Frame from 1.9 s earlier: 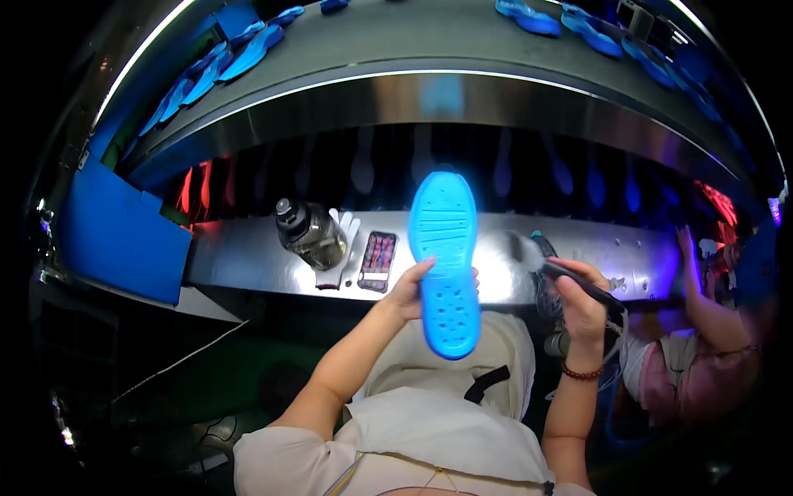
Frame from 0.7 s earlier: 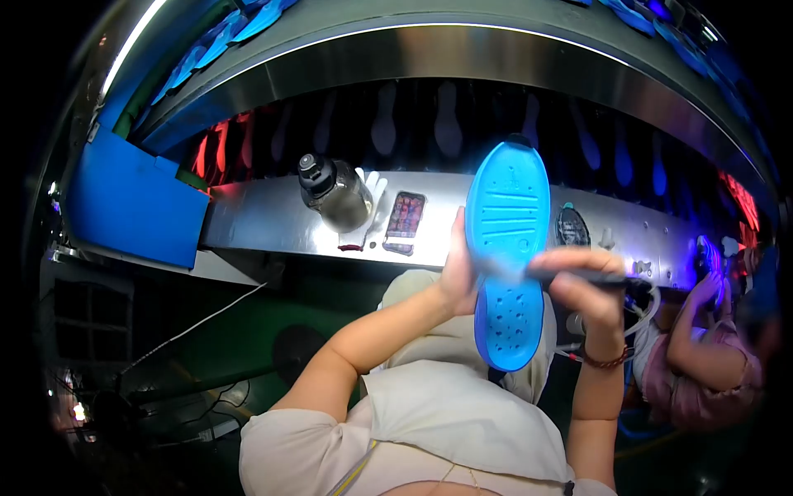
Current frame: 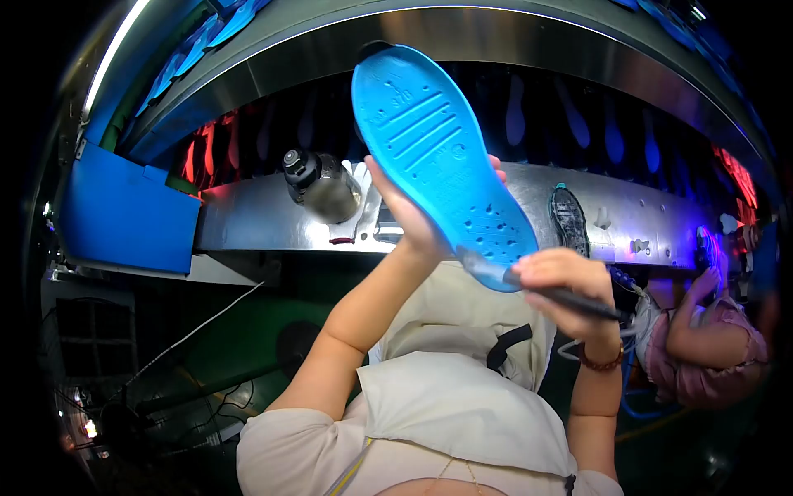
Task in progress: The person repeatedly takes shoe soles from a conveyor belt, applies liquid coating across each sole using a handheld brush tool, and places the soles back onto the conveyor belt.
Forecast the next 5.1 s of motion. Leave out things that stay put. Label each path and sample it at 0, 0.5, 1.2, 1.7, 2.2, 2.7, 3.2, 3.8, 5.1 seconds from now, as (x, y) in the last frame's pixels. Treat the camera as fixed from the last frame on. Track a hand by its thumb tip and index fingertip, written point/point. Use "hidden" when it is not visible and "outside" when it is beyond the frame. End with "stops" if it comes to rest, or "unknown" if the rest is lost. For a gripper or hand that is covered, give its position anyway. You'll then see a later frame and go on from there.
black-handled coating brush with tube: (545, 289) (556, 268) (563, 312) (575, 270) (536, 246) (533, 327) (546, 265) (544, 281) (589, 222)
blue shoe sole: (440, 167) (458, 153) (524, 259) (503, 237) (488, 228) (460, 204) (481, 158) (502, 138) (514, 225)
left hand: (361, 163)/(470, 139) (369, 147)/(481, 129) (489, 234)/(511, 246) (440, 196)/(475, 219) (438, 179)/(509, 184) (390, 163)/(474, 154) (410, 175)/(490, 159) (429, 152)/(491, 150) (474, 197)/(503, 211)
right hand: (534, 295)/(534, 276) (545, 286)/(540, 264) (550, 321)/(539, 306) (568, 281)/(563, 265) (527, 253)/(526, 236) (514, 334)/(507, 315) (545, 287)/(542, 261) (540, 277)/(534, 260) (582, 221)/(572, 210)

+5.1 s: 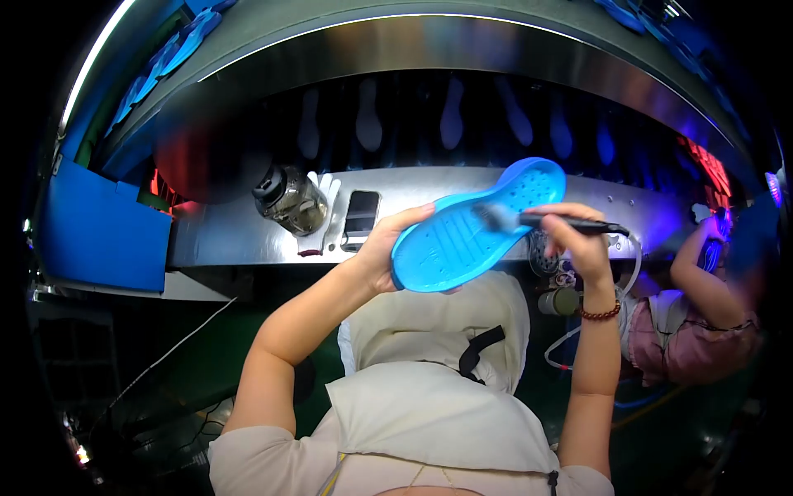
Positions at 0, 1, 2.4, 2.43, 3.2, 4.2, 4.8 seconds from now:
black-handled coating brush with tube: (551, 222) hidden (548, 242) (545, 243) (486, 300) (534, 284) (521, 277)
blue shoe sole: (477, 229) (226, 17) stops
blue shoe sole: hidden outside (454, 226) (457, 231) (418, 228) (417, 190) (416, 169)
left hand: (434, 205)/(465, 216) outside (402, 204)/(465, 214) (403, 204)/(468, 213) (370, 198)/(438, 205) (342, 186)/(450, 167) (330, 154)/(445, 138)
right hand: (544, 221)/(534, 212) (514, 97)/(555, 59) (542, 246)/(539, 228) (536, 243)/(533, 225) (469, 309)/(463, 297) (516, 297)/(511, 277) (514, 295)/(509, 277)

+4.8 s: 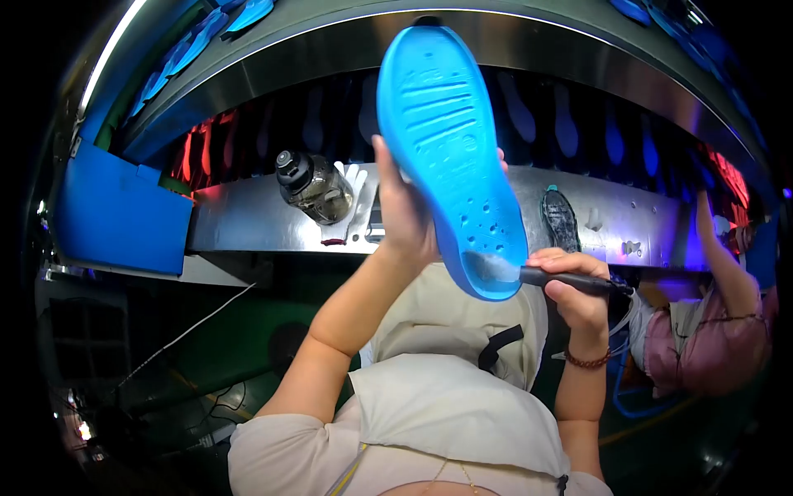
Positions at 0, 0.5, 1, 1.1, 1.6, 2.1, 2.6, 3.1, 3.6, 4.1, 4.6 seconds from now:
black-handled coating brush with tube: (549, 277) (538, 313) (561, 299) (574, 302) (547, 244) (519, 284) (540, 276) (535, 298) (533, 295) (564, 294) (597, 211)
blue shoe sole: (451, 161) (535, 219) (498, 255) (490, 245) (461, 220) (460, 214) (450, 171) (475, 144) (501, 170) (490, 252) (486, 224)
left hand: (363, 142)/(479, 132) (477, 203)/(512, 215) (471, 216)/(487, 241) (458, 205)/(479, 229) (409, 172)/(481, 175) (402, 167)/(489, 170) (383, 137)/(463, 137) (414, 169)/(468, 155) (419, 150)/(474, 160) (476, 210)/(479, 235) (441, 194)/(483, 213)
right hand: (540, 294)/(537, 275) (528, 327)/(518, 312) (554, 312)/(542, 298) (566, 310)/(557, 294) (532, 246)/(528, 229) (503, 281)/(495, 265) (528, 291)/(526, 271) (515, 307)/(515, 283) (512, 304)/(508, 289) (547, 305)/(533, 293) (586, 205)/(579, 193)

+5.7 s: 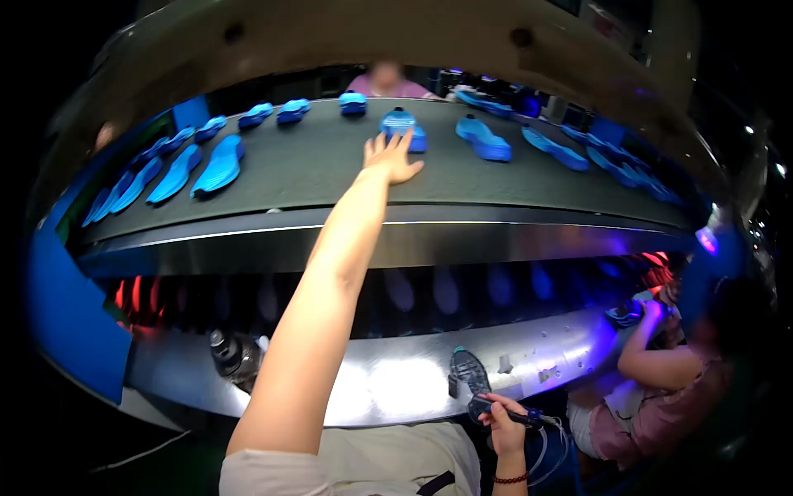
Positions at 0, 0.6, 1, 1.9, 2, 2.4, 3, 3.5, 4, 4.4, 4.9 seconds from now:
black-handled coating brush with tube: (498, 409) (504, 410) (507, 417) (420, 415) (426, 399) (418, 452) (434, 458) (417, 457) (434, 453) (444, 458) (406, 484)
blue shoe sole: (403, 129) (395, 174) (338, 313) (364, 413) (383, 422) (358, 403) (321, 376) (396, 400) (374, 446) (361, 428) (357, 413)
left hand: (419, 168)/(410, 129) (369, 168)/(363, 162) (298, 346)/(349, 340) (313, 384)/(378, 387) (337, 390)/(405, 397) (311, 385)/(382, 380) (259, 370)/(342, 350) (352, 403)/(392, 400) (347, 416)/(373, 421) (302, 392)/(331, 401) (310, 376)/(374, 378)
right hand: (493, 402)/(489, 393) (500, 411)/(494, 396) (497, 419)/(494, 403) (408, 444)/(399, 434) (418, 402)/(411, 390) (404, 450)/(395, 439) (425, 469)/(415, 453) (404, 472)/(392, 460) (426, 469)/(411, 461) (435, 468)/(425, 457) (393, 478)/(387, 470)

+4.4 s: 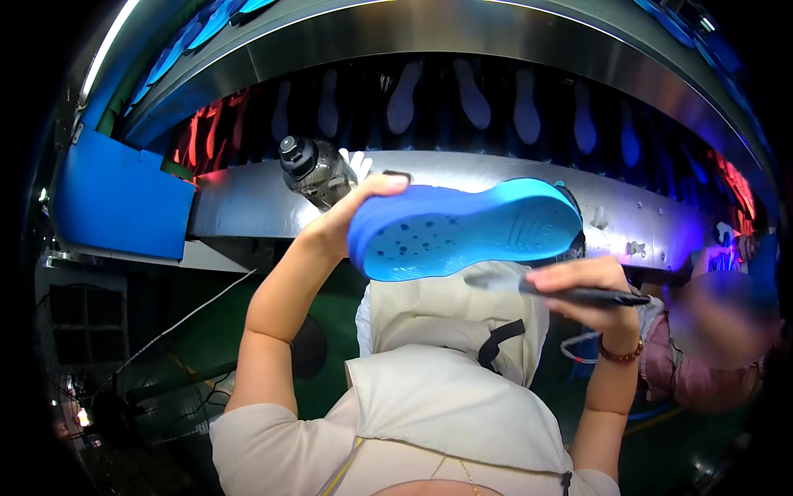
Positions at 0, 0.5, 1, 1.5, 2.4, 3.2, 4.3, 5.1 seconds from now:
black-handled coating brush with tube: (560, 291) (507, 319) (538, 275) (517, 279) (515, 284) (570, 259) (516, 168) (475, 231)
blue shoe sole: (467, 231) (460, 215) (439, 199) (470, 144) (512, 206) (465, 227) (469, 204) (450, 190)
left hand: (398, 175)/(429, 197) (406, 166)/(484, 176) (365, 152)/(455, 144) (407, 171)/(466, 156) (465, 173)/(490, 191) (427, 192)/(439, 214) (444, 198)/(460, 203) (422, 184)/(451, 186)
right hand: (545, 304)/(540, 284) (492, 307)/(489, 295) (519, 286)/(518, 264) (510, 289)/(505, 265) (502, 299)/(495, 281) (559, 271)/(553, 250) (493, 162)/(496, 179) (461, 235)/(470, 210)

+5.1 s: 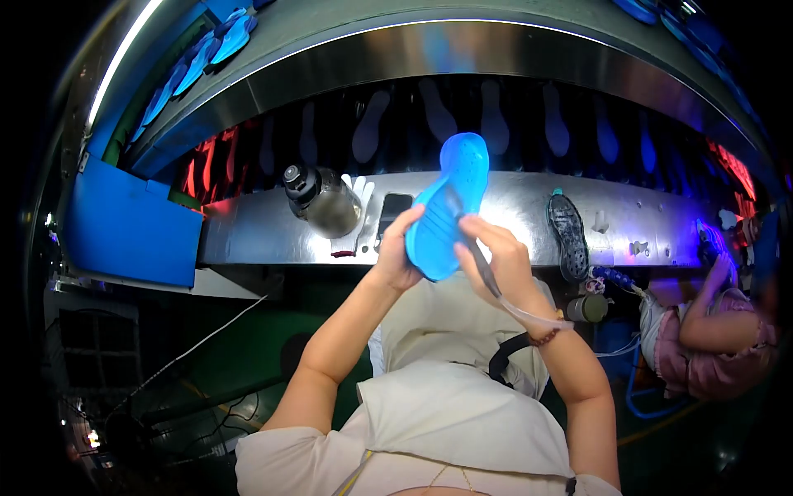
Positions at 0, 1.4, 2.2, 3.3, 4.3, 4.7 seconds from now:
black-handled coating brush with tube: (473, 246) (508, 248) (498, 243) (548, 230) (558, 288) (610, 226)
blue shoe sole: (447, 208) (451, 233) (454, 211) (467, 201) (463, 201) (286, 0)
left hand: (420, 205)/(449, 205) (415, 218)/(451, 225) (433, 209)/(459, 204) (424, 214)/(460, 203) (411, 201)/(455, 197) (234, 42)/(274, 6)
right hand: (460, 250)/(467, 226) (502, 243)/(502, 232) (490, 229)/(487, 229) (565, 219)/(550, 222) (538, 277)/(544, 250) (632, 244)/(621, 224)

